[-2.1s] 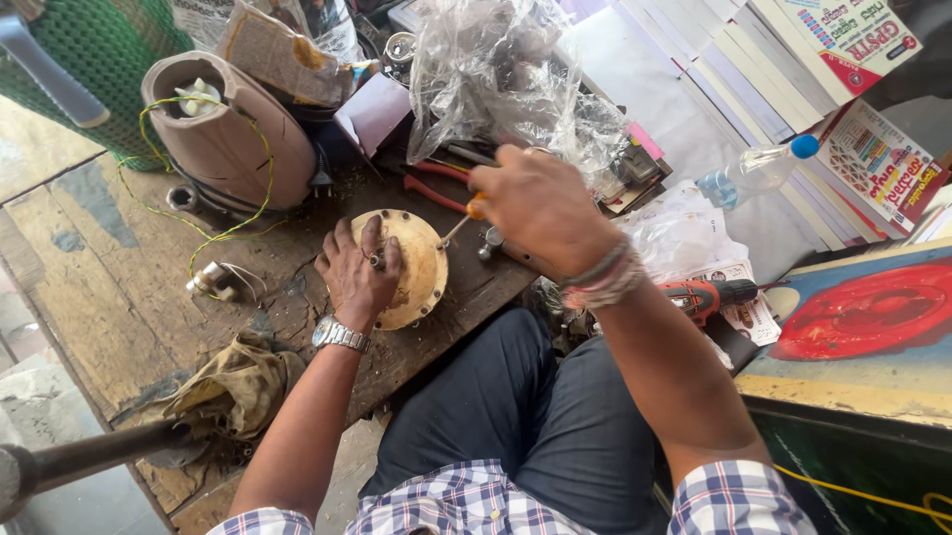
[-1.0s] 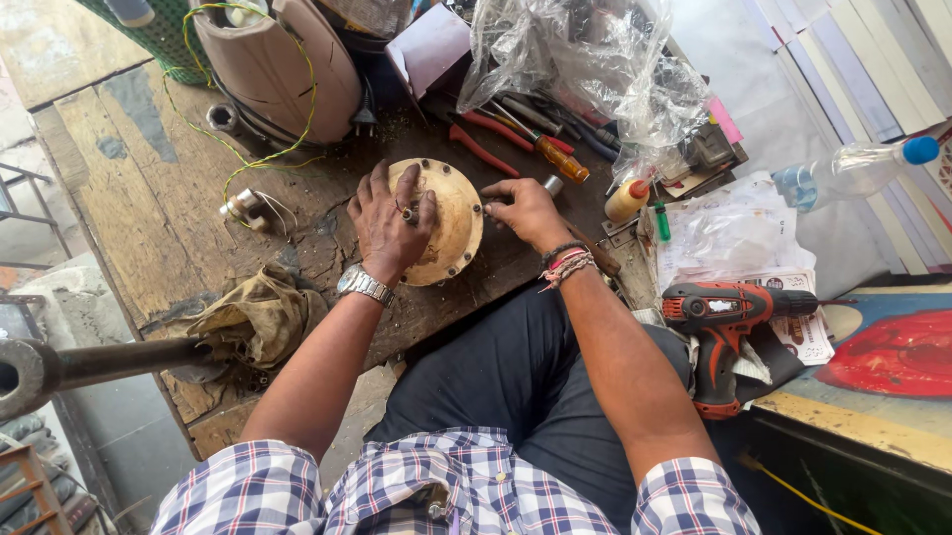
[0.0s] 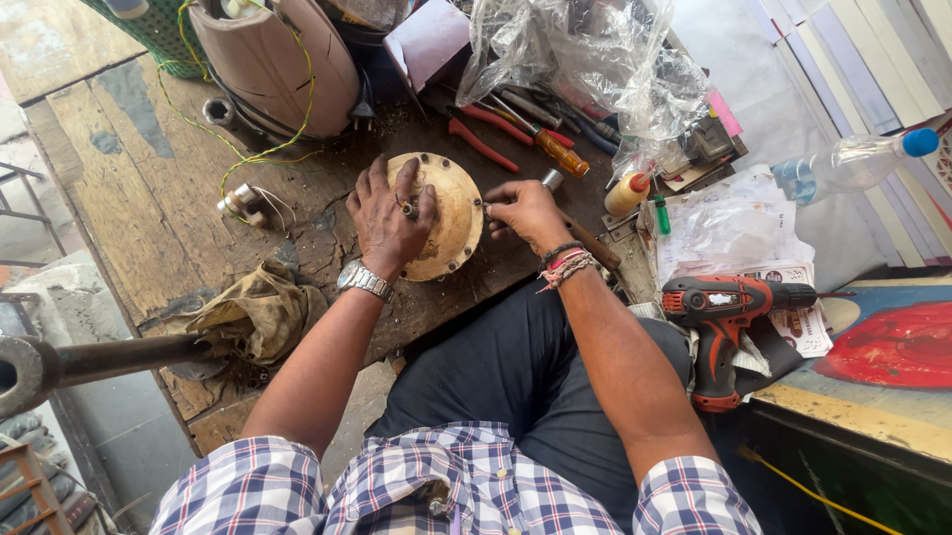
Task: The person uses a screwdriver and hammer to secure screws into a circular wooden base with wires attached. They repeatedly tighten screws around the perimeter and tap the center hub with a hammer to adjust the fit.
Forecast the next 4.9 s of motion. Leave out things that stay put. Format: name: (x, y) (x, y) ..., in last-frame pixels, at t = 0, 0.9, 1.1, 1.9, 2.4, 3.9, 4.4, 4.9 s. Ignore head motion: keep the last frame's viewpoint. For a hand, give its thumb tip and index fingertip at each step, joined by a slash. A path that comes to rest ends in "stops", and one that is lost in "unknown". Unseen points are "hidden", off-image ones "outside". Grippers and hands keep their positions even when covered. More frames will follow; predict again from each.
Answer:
orange-handled screwdriver: (546, 143) (546, 143) (546, 143) (546, 143) (546, 143) (554, 128) (551, 177) (550, 179)
right hand: (488, 208)/(485, 201) (491, 198)/(490, 200) (488, 199)/(487, 200) (489, 208)/(486, 194) (490, 208)/(487, 201) (563, 151)/(575, 126) (553, 177)/(600, 120) (533, 173)/(577, 136)

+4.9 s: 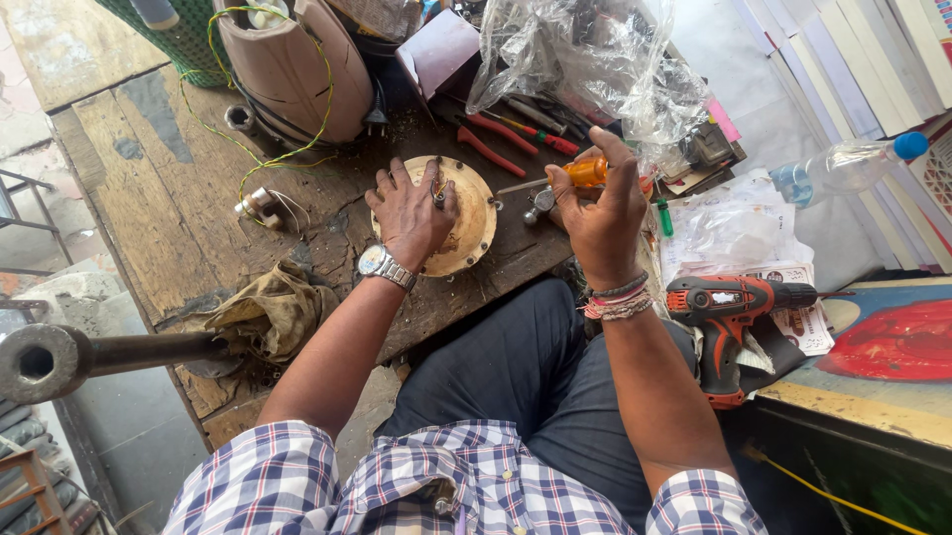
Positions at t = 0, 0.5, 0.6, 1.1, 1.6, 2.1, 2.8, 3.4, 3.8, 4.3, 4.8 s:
orange-handled screwdriver: (568, 175) (565, 176) (563, 178) (526, 162) (526, 153) (532, 157) (522, 159) (530, 154) (529, 180) (499, 276) (501, 284)
left hand: (449, 190)/(430, 160) (449, 191)/(430, 159) (449, 192)/(429, 159) (449, 194)/(430, 164) (447, 196)/(428, 163) (446, 197)/(429, 164) (447, 196)/(430, 166) (449, 195)/(429, 165) (438, 201)/(420, 174) (421, 184)/(430, 197) (413, 188)/(430, 220)
right hand: (551, 170)/(595, 133) (548, 167)/(590, 131) (542, 168)/(584, 131) (500, 168)/(524, 107) (503, 164)/(523, 92) (516, 158)/(525, 110) (511, 160)/(521, 104) (530, 149)/(540, 108) (516, 181)/(524, 146) (444, 272)/(436, 203) (462, 259)/(437, 211)

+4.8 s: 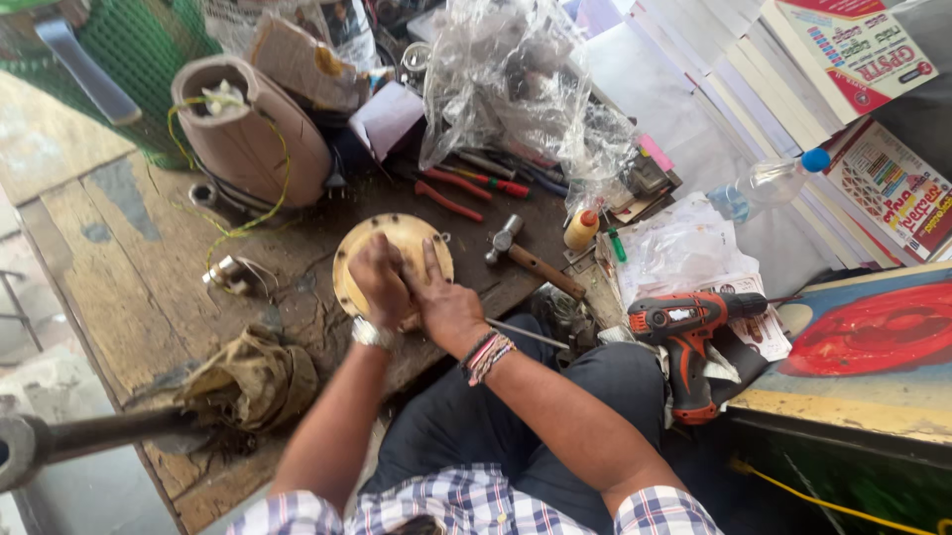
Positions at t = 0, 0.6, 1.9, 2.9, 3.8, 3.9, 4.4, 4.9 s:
orange-handled screwdriver: (470, 318) (475, 308) (500, 224) (460, 205) (441, 269) (496, 283) (474, 317) (472, 320)
left hand: (375, 234)/(395, 263) (375, 236)/(384, 270) (406, 302)/(396, 228) (412, 236)/(396, 205) (402, 255)/(392, 214) (407, 251)/(387, 219) (384, 231)/(390, 267) (395, 241)/(386, 273)
right hand: (431, 297)/(402, 253) (422, 315)/(398, 256) (498, 225)/(518, 172) (459, 173)/(450, 190) (394, 266)/(394, 246) (413, 279)/(414, 245) (393, 325)/(402, 256) (397, 328)/(399, 256)

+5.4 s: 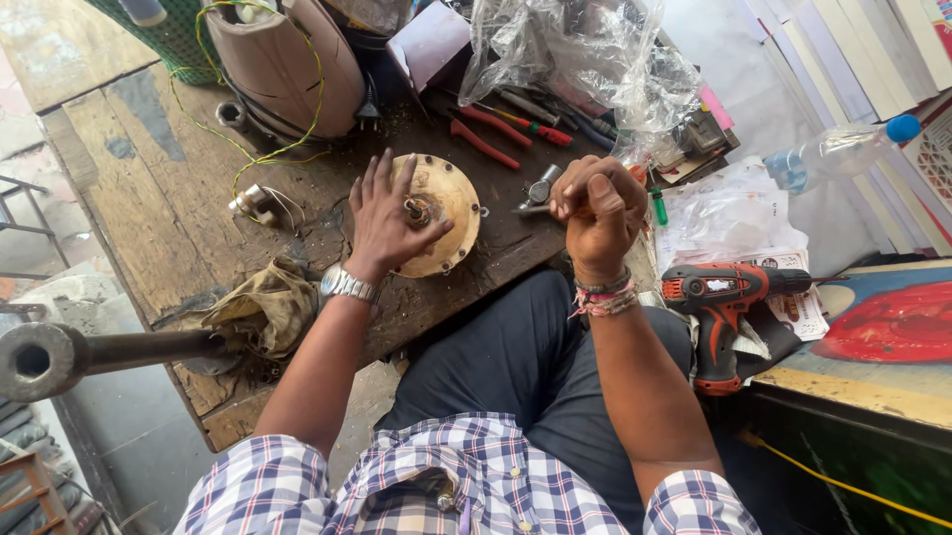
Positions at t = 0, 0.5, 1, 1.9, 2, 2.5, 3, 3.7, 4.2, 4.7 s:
orange-handled screwdriver: (565, 202) (533, 209) (522, 203) (499, 234) (500, 209) (492, 200) (494, 173) (485, 178) (484, 177) (478, 171)
left hand: (451, 224)/(412, 154) (457, 234)/(431, 165) (458, 235)/(431, 164) (465, 231)/(439, 163) (463, 224)/(438, 164) (441, 200)/(434, 162) (435, 201)/(427, 166) (429, 213)/(419, 174) (433, 220)/(412, 176) (423, 211)/(414, 190)
right hand: (599, 180)/(577, 198) (563, 187)/(542, 201) (541, 171)/(520, 191) (507, 228)/(492, 246) (517, 174)/(497, 197) (506, 165)/(491, 182) (481, 131)/(482, 156) (478, 142)/(465, 136) (479, 109)/(469, 111) (460, 175)/(457, 140)

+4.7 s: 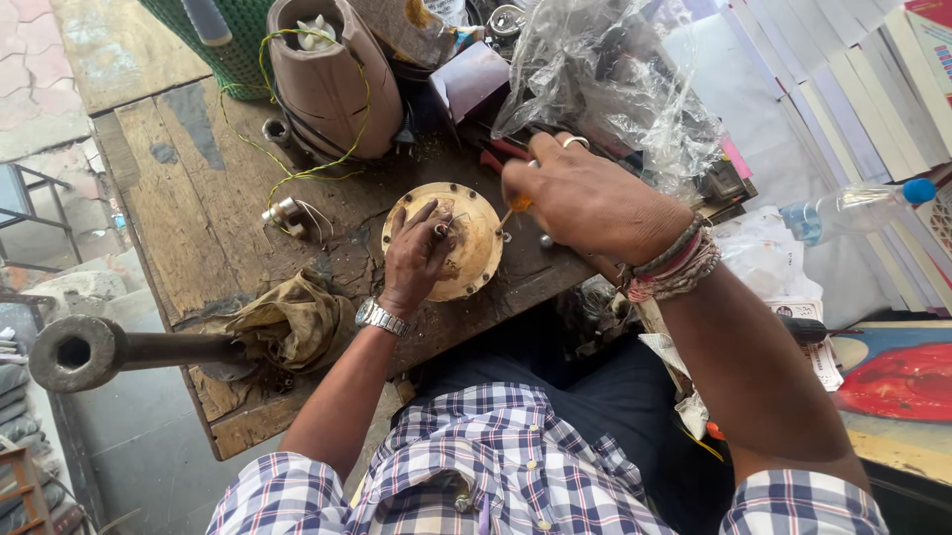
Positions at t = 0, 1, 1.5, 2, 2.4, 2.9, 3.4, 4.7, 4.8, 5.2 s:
orange-handled screwdriver: (519, 204) (593, 258) (583, 195) (573, 175) (573, 175) (573, 175) (573, 175) (619, 159) (601, 176) (558, 201)
left hand: (453, 236)/(447, 217) (471, 224)/(451, 192) (465, 217)/(446, 180) (466, 218)/(446, 180) (468, 215)/(447, 179) (467, 215)/(450, 179) (467, 214)/(446, 177) stops
right hand: (507, 207)/(506, 173) (607, 270)/(617, 251) (589, 219)/(597, 193) (517, 235)/(513, 239) (520, 236)/(516, 240) (518, 235)/(515, 239) (514, 233)/(514, 239) (599, 168)/(620, 142) (595, 174)/(634, 136) (559, 202)/(585, 155)

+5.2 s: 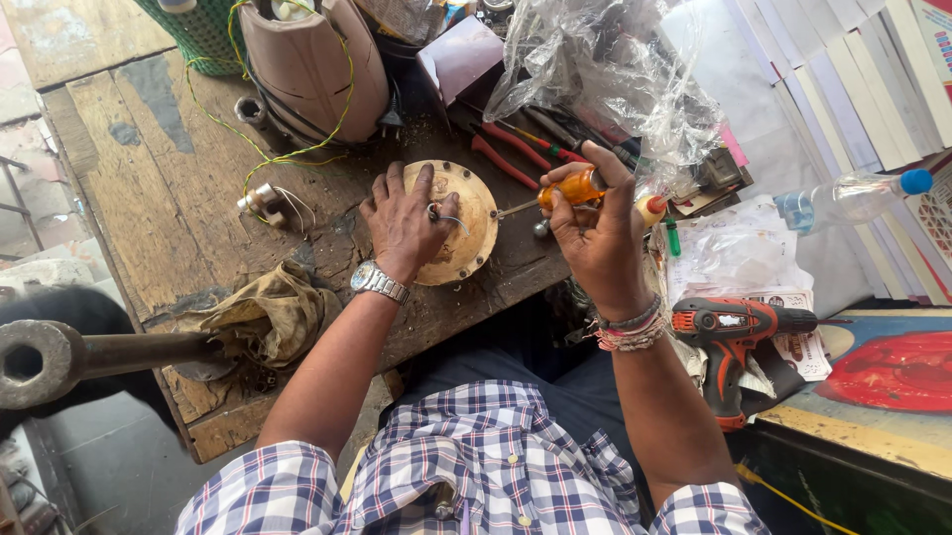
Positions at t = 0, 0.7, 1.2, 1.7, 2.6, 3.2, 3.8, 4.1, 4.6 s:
orange-handled screwdriver: (555, 195) (532, 186) (526, 173) (544, 187) (526, 198) (520, 177) (519, 164) stops
right hand: (556, 196)/(586, 146) (505, 191)/(543, 132) (513, 183)/(516, 125) (542, 200)/(549, 157) (529, 214)/(516, 195) (499, 187)/(508, 124) (496, 184)/(491, 111) (487, 181)/(484, 118) (523, 162)/(507, 109)

